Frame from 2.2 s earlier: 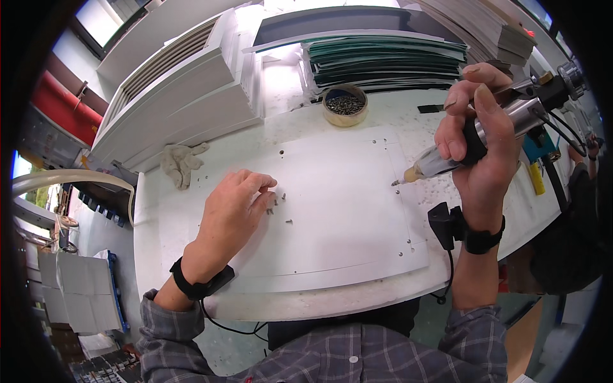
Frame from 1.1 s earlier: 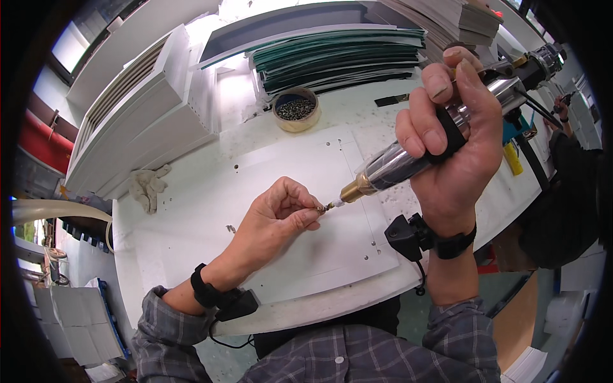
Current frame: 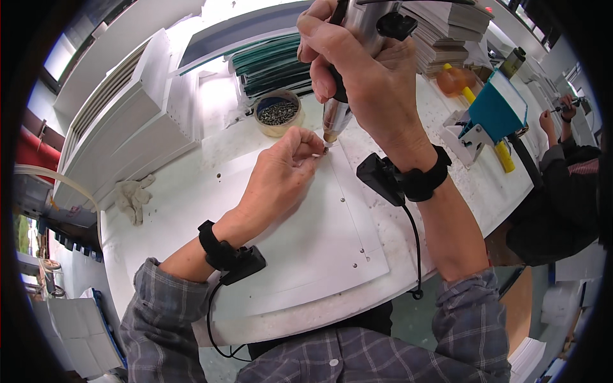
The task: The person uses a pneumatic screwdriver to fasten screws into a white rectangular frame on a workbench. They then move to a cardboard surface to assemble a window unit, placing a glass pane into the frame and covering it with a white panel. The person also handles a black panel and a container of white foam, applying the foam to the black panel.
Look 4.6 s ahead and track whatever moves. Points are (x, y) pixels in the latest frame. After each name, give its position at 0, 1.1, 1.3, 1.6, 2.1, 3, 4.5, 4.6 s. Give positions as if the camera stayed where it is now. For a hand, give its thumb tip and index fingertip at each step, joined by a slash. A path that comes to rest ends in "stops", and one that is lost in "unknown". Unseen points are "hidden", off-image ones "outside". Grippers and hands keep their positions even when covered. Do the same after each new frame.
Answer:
pneumatic screwdriver: (354, 43) (377, 61) (384, 99) (372, 145) (331, 226) (234, 298) (219, 236) (230, 228)
small metal screw: (326, 149) (318, 163) (318, 163) (318, 163) hidden hidden hidden hidden
small metal screw: hidden (239, 240) (239, 240) (242, 253) (248, 276) (255, 287) (250, 297) (250, 297)
left hand: (315, 160)/(316, 150) (240, 193)/(246, 177) (218, 258)/(216, 247) (235, 252)/(232, 247) (244, 285)/(234, 284) (247, 294)/(239, 287) (220, 238)/(215, 234) (218, 241)/(213, 236)
right hand: (309, 17)/(307, 24) (334, 13)/(329, 33) (368, 35)/(332, 29) (372, 73)/(324, 64) (362, 130)/(295, 130) (191, 229)/(174, 230) (167, 196)/(183, 197) (181, 185)/(191, 191)

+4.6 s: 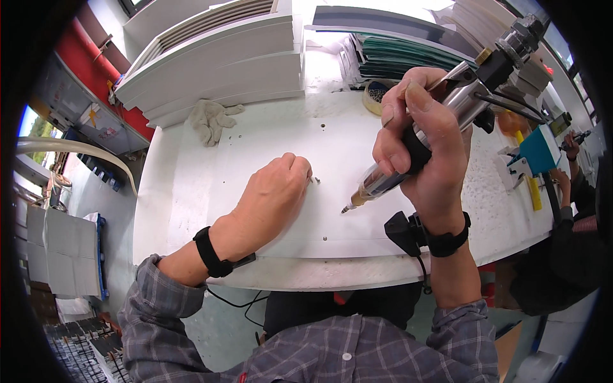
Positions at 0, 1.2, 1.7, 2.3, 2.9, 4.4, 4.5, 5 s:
pneumatic screwdriver: (436, 126) (429, 88) (342, 34) (333, 39) (315, 46) (245, 101) (242, 103) (214, 120)
small metal screw: hidden (332, 185) (328, 129) (324, 124) (324, 130) hidden hidden hidden
left hand: (304, 180)/(302, 174) (322, 178)/(320, 169) (314, 130)/(318, 122) (297, 144)/(311, 128) (301, 179)/(314, 162) (218, 205)/(219, 200) (218, 208)/(219, 202) (216, 214)/(216, 208)
right hand: (424, 86)/(407, 97) (442, 36)/(417, 46) (309, 18)/(310, 24) (301, 24)/(303, 36) (282, 43)/(293, 59) (251, 34)/(221, 52) (248, 37)/(218, 55) (213, 53)/(190, 75)

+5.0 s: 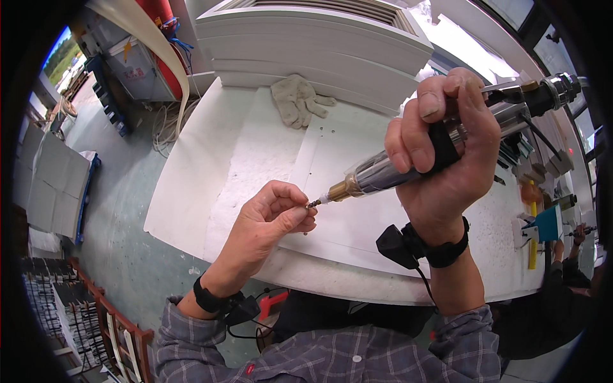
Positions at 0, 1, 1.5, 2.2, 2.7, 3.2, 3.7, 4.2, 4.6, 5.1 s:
pneumatic screwdriver: (448, 142) (362, 120) (334, 132) (531, 161) (529, 188) (522, 202) (511, 200) (449, 112) (367, 68) (345, 78)
small metal screw: (310, 205) (304, 214) (298, 221) hidden hidden hidden hidden (296, 219) stops
small metal screw: hidden hidden hidden (406, 201) (399, 212) (391, 225) (374, 228) (326, 185) (317, 170) (315, 170)
left hand: (302, 208)/(301, 200) (287, 222)/(290, 206) (273, 215)/(278, 188) (396, 200)/(403, 194) (393, 204)/(394, 200) (379, 226)/(375, 217) (369, 229)/(362, 220) (318, 187)/(315, 175) (298, 175)/(303, 162) (290, 176)/(303, 152)
right hand: (481, 93)/(450, 87) (302, 109)/(306, 110) (260, 157)/(280, 161) (531, 127)/(517, 132) (536, 161)/(521, 164) (546, 175)/(531, 169) (540, 169)/(521, 163) (452, 37)/(422, 53) (323, 45)/(321, 62) (301, 61)/(306, 89)

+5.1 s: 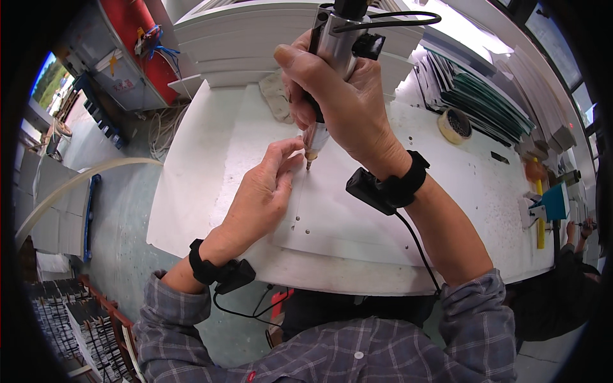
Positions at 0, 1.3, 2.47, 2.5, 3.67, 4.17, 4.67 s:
pneumatic screwdriver: (330, 67) (552, 129) (565, 169) (565, 166) hidden (507, 130) (495, 131)
small metal screw: hidden hidden hidden hidden hidden (314, 188) (327, 197)
left hand: (287, 173)/(298, 147) (435, 116)/(440, 113) (423, 109)/(422, 103) (415, 105)/(414, 100) (412, 143)/(417, 147) (308, 189)/(307, 177) (319, 203)/(320, 192)
right hand: (281, 54)/(290, 84) (551, 121)/(543, 129) (569, 140)/(557, 144) (569, 134)/(556, 138) unknown

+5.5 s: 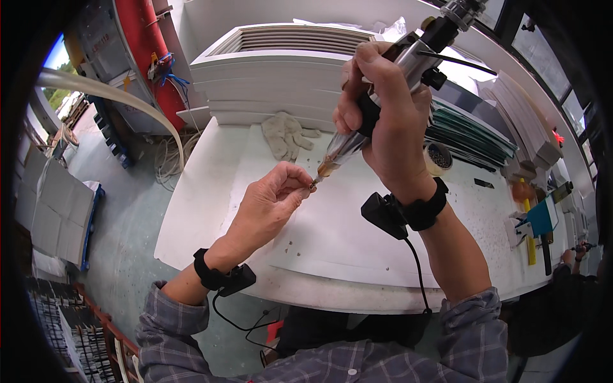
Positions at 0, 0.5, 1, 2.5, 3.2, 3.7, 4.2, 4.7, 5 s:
pneumatic screwdriver: (388, 91) (327, 77) (326, 78) (330, 140) (359, 162) stops
white framed mirror panel: (383, 218) (383, 218) (383, 218) (383, 218) (406, 245) (419, 279) (465, 329) outside outside
small metal screw: (312, 186) (309, 161) (307, 156) hidden hidden hidden hidden hidden hidden
left hand: (306, 190)/(306, 182) (297, 171)/(304, 158) (289, 166)/(301, 152) (316, 220)/(319, 185) (315, 236)/(328, 198) (344, 238)/(349, 196) (478, 261)/(479, 233) outside/(523, 365) outside
right hand: (368, 48)/(357, 73) (297, 66)/(300, 79) (302, 70)/(306, 81) (325, 156)/(328, 134) (456, 279)/(474, 264) (463, 314)/(461, 314) (454, 373)/(448, 363) outside outside

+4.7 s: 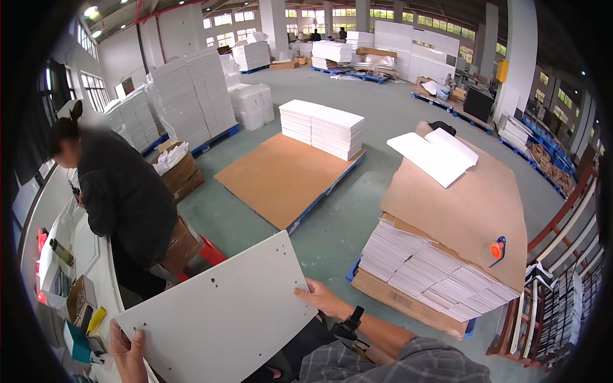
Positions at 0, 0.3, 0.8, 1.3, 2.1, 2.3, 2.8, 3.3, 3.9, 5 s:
white framed mirror panel: (225, 316) (249, 247) (272, 197) (270, 138) (363, 126) (374, 138) (379, 143) (371, 127) (342, 112) (352, 102)
left hand: (142, 329)/(131, 314) (171, 248)/(177, 248) (222, 217)/(228, 222) (240, 150)/(244, 156) (284, 118)/(283, 123) (297, 122)/(296, 124) (322, 121)/(320, 128) (333, 106)/(329, 115) (301, 98)/(299, 106) (319, 96)/(319, 101)
right hand: (295, 290)/(290, 283) (315, 253)/(316, 246) (302, 200)/(292, 190) (340, 140)/(342, 147) (355, 117)/(365, 133) (371, 126)/(379, 143) (372, 131)/(381, 153) (364, 122)/(371, 136) (353, 110)/(361, 126) (381, 114)/(378, 123)

